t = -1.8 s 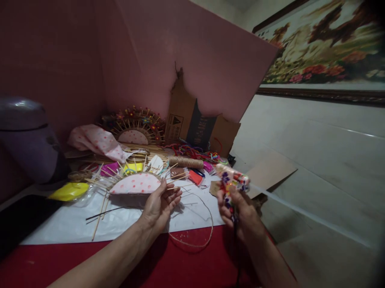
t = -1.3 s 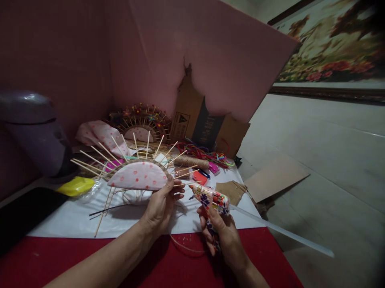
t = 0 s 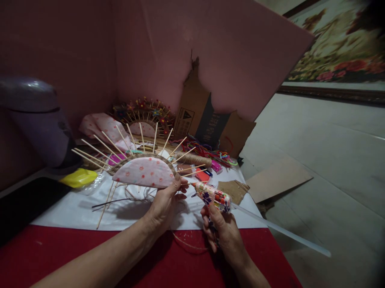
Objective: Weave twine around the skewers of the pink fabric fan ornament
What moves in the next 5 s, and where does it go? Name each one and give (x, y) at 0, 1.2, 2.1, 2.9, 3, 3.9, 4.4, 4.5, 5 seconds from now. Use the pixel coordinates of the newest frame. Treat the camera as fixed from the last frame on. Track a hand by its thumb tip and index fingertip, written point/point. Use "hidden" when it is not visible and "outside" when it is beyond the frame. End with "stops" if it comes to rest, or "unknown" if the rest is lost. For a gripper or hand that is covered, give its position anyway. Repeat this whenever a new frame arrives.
floral hot glue gun: (214, 199) (214, 199) (215, 199) (214, 198) (215, 198) (214, 198) (219, 197) (219, 197) (257, 182)
strand of jute twine: (192, 247) (193, 248) (194, 248) (195, 248) (195, 248) (195, 248) (196, 248) (196, 248) (219, 227)
right hand: (211, 204)/(201, 216) (210, 204)/(201, 216) (210, 204)/(201, 213) (210, 205)/(200, 214) (210, 205)/(200, 215) (210, 205)/(200, 210) (215, 204)/(203, 207) (216, 205)/(203, 207) (269, 188)/(239, 179)

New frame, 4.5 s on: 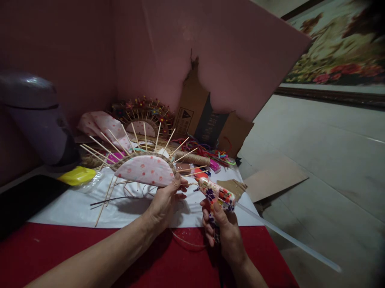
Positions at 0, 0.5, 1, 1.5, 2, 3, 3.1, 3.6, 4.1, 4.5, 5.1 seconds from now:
pink fabric fan ornament with skewers: (144, 170) (147, 171) (136, 164) (140, 164) (139, 162) (141, 167) (141, 167) (141, 165) (140, 167) (142, 167) (145, 167)
floral hot glue gun: (217, 195) (255, 179) (252, 185) (236, 197) (242, 202) stops
strand of jute twine: (194, 245) (217, 225) (213, 228) (211, 226) (200, 242) (201, 239) stops
left hand: (183, 175)/(187, 183) (183, 175)/(187, 184) (176, 167)/(179, 175) (178, 168)/(181, 177) (181, 170)/(187, 177) (189, 178)/(192, 184) (190, 178)/(192, 183) (183, 174)/(189, 180) (187, 175)/(192, 181) (186, 177)/(193, 183) (188, 179)/(193, 185)
right hand: (214, 203)/(202, 205) (266, 186)/(237, 177) (245, 189)/(244, 184) (235, 197)/(236, 187) (205, 185)/(200, 177) (204, 192)/(202, 181) (202, 192)/(200, 182) (204, 190)/(208, 185) (202, 190)/(202, 190) (203, 192)/(198, 185) (202, 189)/(196, 186)

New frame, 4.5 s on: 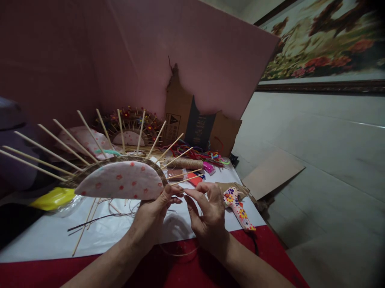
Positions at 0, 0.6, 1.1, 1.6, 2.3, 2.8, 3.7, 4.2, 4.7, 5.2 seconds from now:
right hand: (192, 199)/(186, 192) (192, 195)/(184, 193) (192, 196)/(184, 192) (191, 198)/(188, 188) (191, 198)/(192, 191) (206, 200)/(204, 187) (194, 202)/(196, 194) (194, 193)/(196, 198) (201, 190)/(199, 203) (196, 197)/(197, 205)

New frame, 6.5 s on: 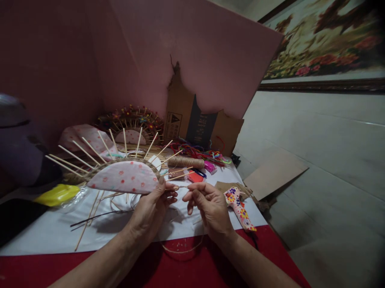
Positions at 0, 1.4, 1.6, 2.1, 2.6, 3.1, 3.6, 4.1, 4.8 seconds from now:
pink fabric fan ornament with skewers: (125, 176) (122, 176) (122, 175) (126, 173) (122, 173) (128, 173) (130, 172) (131, 170) (142, 172)
strand of jute twine: (197, 246) (196, 250) (196, 250) (194, 251) (192, 252) (195, 252) (195, 251) (195, 240) (197, 228)
left hand: (168, 179)/(174, 187) (170, 182)/(176, 188) (171, 182)/(176, 189) (174, 184)/(176, 189) (175, 184)/(177, 183) (176, 186)/(179, 185) (177, 188)/(178, 193) (172, 184)/(173, 187) (176, 187)/(180, 192)
right hand: (194, 189)/(191, 189) (196, 190)/(192, 192) (190, 191)/(192, 190) (195, 190)/(190, 194) (194, 195)/(188, 194) (189, 198)/(186, 198) (188, 199)/(184, 204) (192, 194)/(189, 195) (194, 186)/(195, 188)

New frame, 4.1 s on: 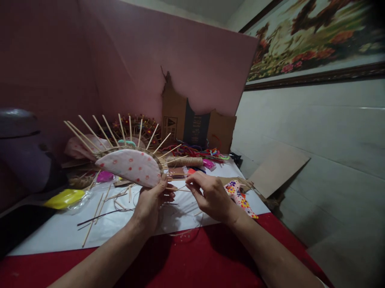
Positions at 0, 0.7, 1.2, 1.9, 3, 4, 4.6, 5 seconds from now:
pink fabric fan ornament with skewers: (131, 166) (142, 167) (136, 168) (127, 170) (147, 169) (144, 168) (144, 166) (147, 166)
strand of jute twine: (196, 227) (197, 217) (197, 217) (198, 214) (198, 216) (197, 213) (201, 206) (203, 205)
left hand: (170, 176)/(172, 181) (175, 179)/(179, 185) (169, 177)/(176, 183) (162, 175)/(169, 179) (177, 184)/(183, 193) (175, 183)/(181, 186) stops
right hand: (190, 185)/(187, 186) (192, 179)/(193, 181) (194, 178)/(194, 182) (200, 174)/(195, 176) (197, 178)/(192, 180) (198, 175)/(195, 178) (191, 178)/(193, 180) (191, 177)/(194, 179)

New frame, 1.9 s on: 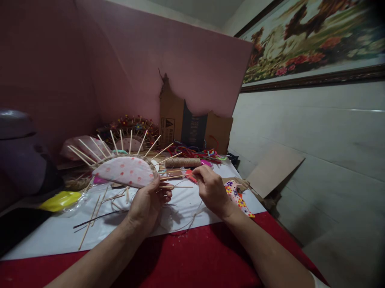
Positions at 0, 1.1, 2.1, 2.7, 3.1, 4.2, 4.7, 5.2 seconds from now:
pink fabric fan ornament with skewers: (125, 171) (145, 170) (141, 169) (142, 168) (144, 167) (150, 165) (150, 163) (151, 161)
strand of jute twine: (196, 214) (195, 215) (195, 213) (199, 206) (200, 205) (206, 203) (206, 205) (206, 207)
left hand: (160, 176)/(167, 180) (174, 185)/(181, 193) (172, 184)/(179, 187) (170, 184)/(177, 183) (172, 185)/(179, 185) (173, 188)/(177, 183) (169, 186)/(174, 175) (169, 186)/(174, 174)
right hand: (197, 174)/(192, 177) (195, 179)/(190, 181) (196, 175)/(192, 178) (188, 178)/(191, 180) (188, 177)/(191, 179) (198, 173)/(200, 170) (194, 179)/(194, 176) (194, 179)/(194, 177)

